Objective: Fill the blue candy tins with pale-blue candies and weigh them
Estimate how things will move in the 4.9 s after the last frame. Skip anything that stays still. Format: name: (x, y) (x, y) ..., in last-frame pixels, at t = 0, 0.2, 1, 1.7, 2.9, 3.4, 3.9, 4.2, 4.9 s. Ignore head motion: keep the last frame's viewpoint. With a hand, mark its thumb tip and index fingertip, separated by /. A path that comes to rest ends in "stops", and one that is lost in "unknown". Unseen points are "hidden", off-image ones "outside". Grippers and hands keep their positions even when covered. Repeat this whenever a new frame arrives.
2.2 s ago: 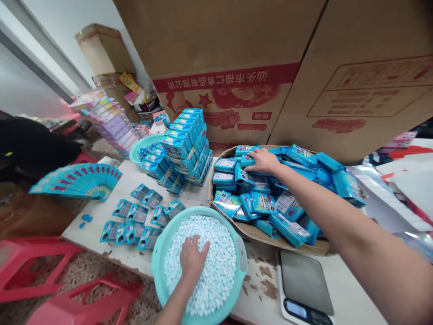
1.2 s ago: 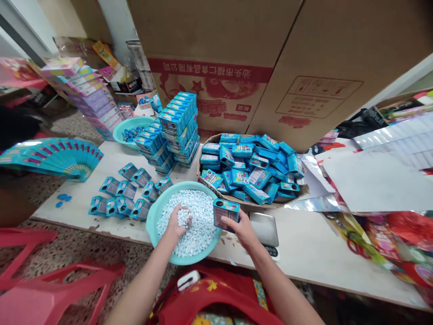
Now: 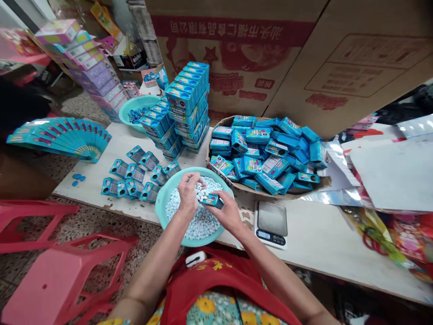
blue candy tin: (212, 200) (211, 197) (210, 197) (222, 192) (208, 200) (209, 197) (249, 209) (288, 214) (285, 216)
blue candy tin: (222, 165) (222, 165) (222, 165) (222, 165) (222, 165) (222, 165) (222, 165) (226, 160) (238, 204)
left hand: (199, 173)/(198, 178) (199, 172)/(201, 180) (201, 174)/(204, 182) (212, 197)/(209, 196) (198, 174)/(195, 178) (202, 173)/(200, 176) (209, 179)/(206, 175) (236, 169)/(229, 155) (209, 189)/(202, 176)
right hand: (207, 205)/(209, 195) (210, 203)/(211, 194) (208, 201)/(209, 192) (222, 196)/(226, 187) (208, 202)/(209, 193) (210, 200)/(210, 191) (252, 214)/(256, 202) (291, 217)/(297, 213) (239, 210)/(237, 198)

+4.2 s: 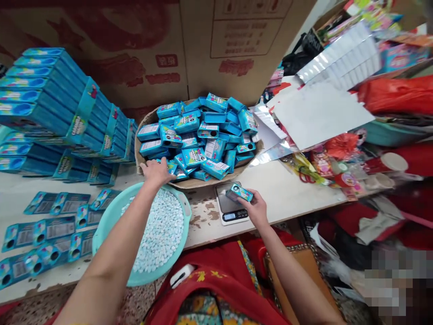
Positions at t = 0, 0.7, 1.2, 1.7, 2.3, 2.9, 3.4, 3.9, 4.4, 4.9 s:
blue candy tin: (164, 166) (180, 218) (148, 236) (159, 220) (151, 227) (153, 226) (152, 224) (158, 218) (152, 227) (150, 225)
left hand: (177, 172)/(165, 159) (145, 215)/(135, 202) unknown
right hand: (240, 198)/(245, 190) (176, 230)/(176, 212) (147, 231)/(154, 216) (150, 235)/(151, 215) (150, 236)/(143, 223) (151, 235)/(147, 223) (153, 232)/(149, 221) (157, 225)/(157, 213) (151, 235)/(148, 223) (147, 236)/(145, 222)

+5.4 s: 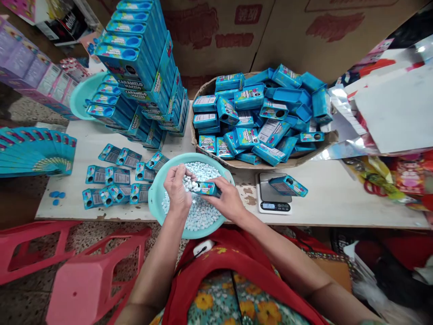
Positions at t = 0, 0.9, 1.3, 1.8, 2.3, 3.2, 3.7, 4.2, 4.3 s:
blue candy tin: (288, 186) (288, 186) (288, 186) (288, 186) (288, 186) (288, 186) (292, 188) (145, 149) (133, 149)
blue candy tin: (206, 189) (207, 194) (211, 196) (289, 219) (326, 228) (325, 231) (324, 228) (290, 191) (291, 191)
left hand: (184, 167)/(185, 174) (194, 169)/(195, 175) (191, 177)/(188, 180) (258, 186)/(254, 185) (303, 180)/(311, 182) (298, 183)/(297, 184) (300, 191)/(304, 185) (154, 155)/(138, 143) (138, 153)/(120, 142)
right hand: (204, 199)/(204, 186) (206, 202)/(206, 189) (212, 205)/(215, 190) (288, 226)/(291, 215) (326, 231)/(327, 225) (324, 234)/(327, 229) (323, 231)/(326, 226) (295, 198)/(303, 188) (302, 202)/(311, 191)

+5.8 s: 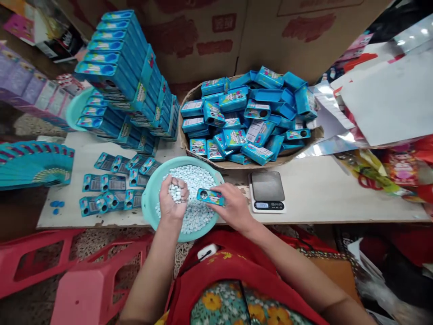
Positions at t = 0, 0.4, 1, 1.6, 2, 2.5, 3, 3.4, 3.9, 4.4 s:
blue candy tin: (210, 197) (197, 199) (224, 194) (275, 184) stops
blue candy tin: (257, 153) (257, 153) (257, 153) (261, 146) (238, 186) (212, 197) (201, 199) (189, 201) (195, 197) (194, 196)
left hand: (175, 177)/(177, 185) (170, 175)/(175, 186) (190, 174)/(187, 172) (258, 151)/(263, 139) (228, 202)/(231, 194) (196, 185)/(191, 187) (167, 187)/(171, 190) (158, 185)/(163, 188) (163, 182)/(169, 189) (164, 185)/(171, 188)
right hand: (208, 204)/(210, 191) (191, 203)/(193, 192) (229, 198)/(231, 184) (282, 185)/(296, 174) (239, 187)/(236, 184) (209, 203)/(215, 193) (197, 209)/(200, 199) (185, 212)/(184, 200) (192, 210)/(190, 198) (193, 208)/(191, 196)

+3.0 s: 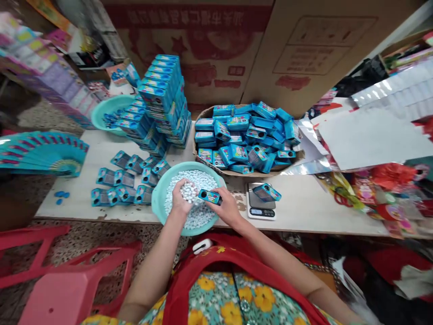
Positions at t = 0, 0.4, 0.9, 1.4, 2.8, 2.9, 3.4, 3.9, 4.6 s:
blue candy tin: (209, 197) (198, 198) (204, 194) (204, 193) (204, 191) (201, 194) (201, 189) (201, 189) (197, 189)
left hand: (186, 180)/(188, 184) (183, 176)/(184, 180) (189, 174)/(190, 181) (189, 176)/(192, 181) (185, 178)/(185, 181) (184, 176)/(183, 179) (183, 169)/(186, 174) (183, 164)/(189, 172) (173, 168)/(182, 179)
right hand: (208, 202)/(211, 194) (197, 204)/(197, 194) (204, 202)/(203, 192) (205, 200)/(204, 190) (202, 195)/(202, 187) (200, 199)/(200, 190) (200, 195)/(200, 185) stops

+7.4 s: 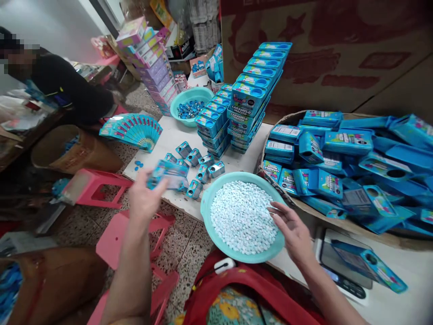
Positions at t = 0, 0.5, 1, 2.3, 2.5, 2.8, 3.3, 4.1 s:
blue candy tin: (169, 175) hidden hidden (157, 169) stops
blue candy tin: (369, 265) (369, 265) (375, 267) (253, 196) (208, 172) (156, 139) (169, 152) (169, 152)
blue candy tin: (311, 147) (311, 147) (311, 147) (311, 147) (311, 147) (311, 147) (319, 148) (280, 219)
right hand: (276, 217)/(277, 203) (308, 268)/(305, 267) (377, 273)/(409, 277) (254, 202)/(254, 192) (242, 191)/(242, 177) (276, 188)/(278, 183) (316, 151)/(329, 143) (282, 227)/(288, 215)

